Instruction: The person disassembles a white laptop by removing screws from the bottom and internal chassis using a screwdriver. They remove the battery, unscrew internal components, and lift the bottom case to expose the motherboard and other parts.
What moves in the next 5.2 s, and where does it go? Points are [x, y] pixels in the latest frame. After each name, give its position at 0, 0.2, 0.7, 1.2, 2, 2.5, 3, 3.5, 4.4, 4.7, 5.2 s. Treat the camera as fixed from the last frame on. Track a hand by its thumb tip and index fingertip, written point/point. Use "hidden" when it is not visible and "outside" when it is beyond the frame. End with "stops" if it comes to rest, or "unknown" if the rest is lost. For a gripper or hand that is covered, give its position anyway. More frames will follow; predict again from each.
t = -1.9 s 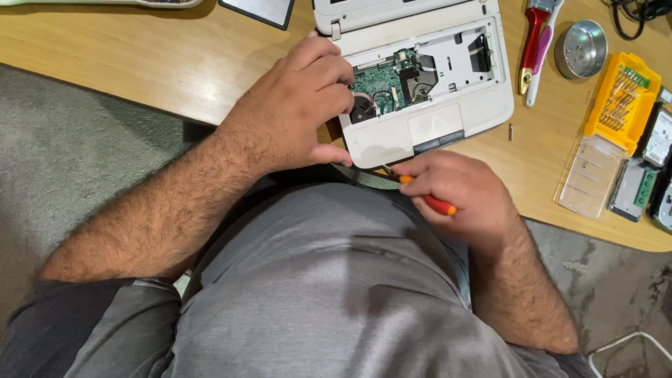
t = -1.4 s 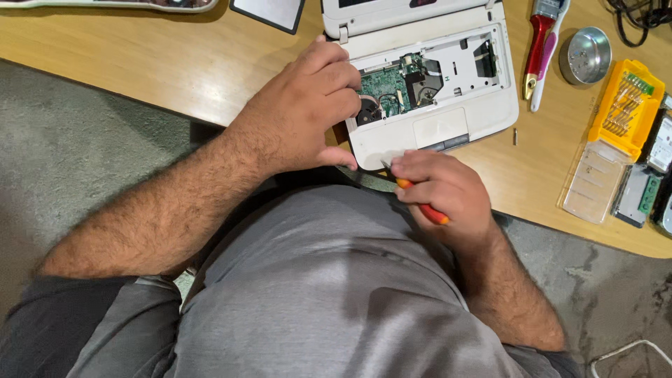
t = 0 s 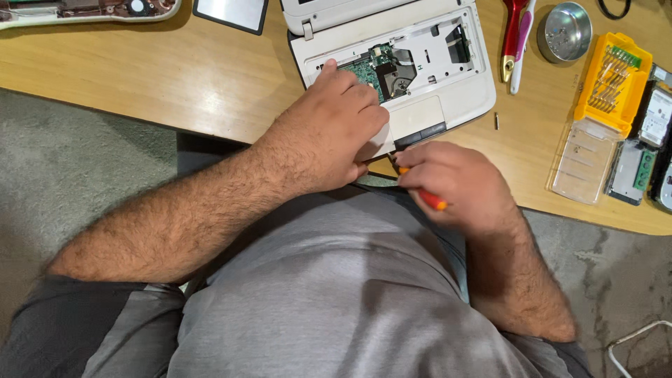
white laptop: [391, 50] [391, 48] [394, 44] [404, 35] [404, 20] [405, 13] [403, 21] [404, 23] [401, 26] stops
red and orange screwdriver: [419, 188] [427, 182] [422, 181] [431, 199] [485, 156] stops
white laptop palm rest cover: [404, 97] [406, 94] [407, 90] [417, 84] [407, 86] [408, 84] [404, 90] [407, 89] [400, 95] stops
left hand: [363, 168]/[371, 127] [360, 162]/[380, 120] [380, 158]/[382, 101] [391, 150]/[365, 112] [387, 150]/[365, 98] [382, 146]/[363, 108] [366, 144]/[362, 109] [364, 146]/[368, 104] [328, 158]/[336, 108] [331, 136]/[326, 128] [326, 140]/[316, 133]
right hand: [408, 184]/[401, 185] [409, 176]/[407, 181] [403, 173]/[404, 179] [409, 211]/[410, 182] [400, 202]/[430, 150] [386, 168]/[403, 140] [390, 148]/[401, 156] [391, 151]/[397, 156] [391, 149]/[397, 159] stops

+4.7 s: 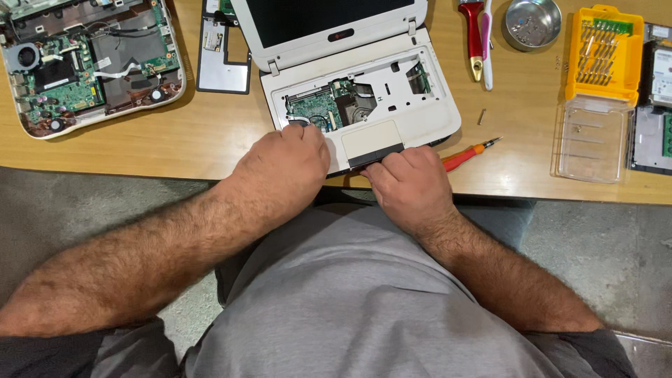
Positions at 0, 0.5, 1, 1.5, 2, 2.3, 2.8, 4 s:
white laptop: [350, 61] [347, 63] [343, 52] [351, 60] [354, 71] [353, 65] [325, 53] outside
white laptop palm rest cover: [364, 116] [363, 118] [362, 116] [364, 120] [365, 127] [368, 123] [365, 100] hidden
left hand: [312, 163]/[306, 158] [306, 167]/[298, 163] [295, 174]/[254, 86] [297, 186]/[267, 79] [296, 192]/[271, 89] [296, 183]/[281, 95] [288, 134]/[274, 84] [265, 69]/[265, 68]
right hand: [369, 163]/[378, 171] [371, 165]/[380, 174] [370, 180]/[372, 168] [371, 194]/[377, 179] [371, 197]/[376, 182] [372, 186]/[380, 179] [388, 139]/[392, 141] outside

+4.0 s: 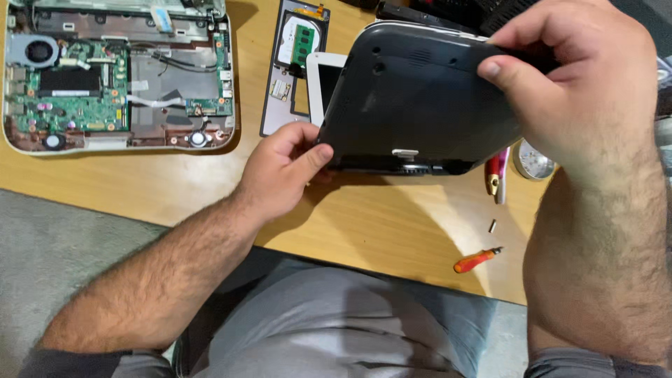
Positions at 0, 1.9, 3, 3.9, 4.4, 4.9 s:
white laptop: [420, 100] [407, 113] [386, 178] [390, 159] stops
white laptop palm rest cover: hidden hidden [404, 241] [387, 217] stops
left hand: [329, 150]/[327, 147] [314, 147]/[320, 147] [308, 122]/[302, 146] [370, 269]/[406, 223] [367, 269]/[394, 227] [374, 271]/[382, 224]
right hand: [491, 61]/[499, 50] [441, 58]/[444, 47] [428, 286]/[425, 299] [382, 298]/[386, 278] [388, 289]/[389, 278] [392, 279]/[391, 273]

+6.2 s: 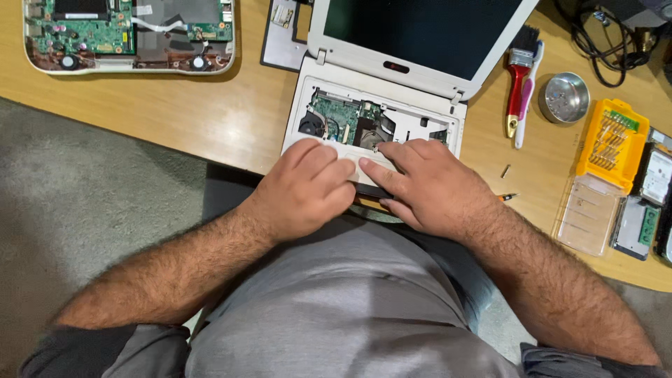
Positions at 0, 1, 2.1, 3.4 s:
white laptop palm rest cover: [373, 142] [355, 135] [358, 121] [570, 111]
left hand: [360, 194]/[348, 183] [345, 211]/[347, 189] [343, 191]/[332, 186] [332, 176]/[325, 171]
right hand: [382, 201]/[363, 162] [353, 201]/[350, 156] [397, 198]/[387, 151] [543, 225]/[526, 171]

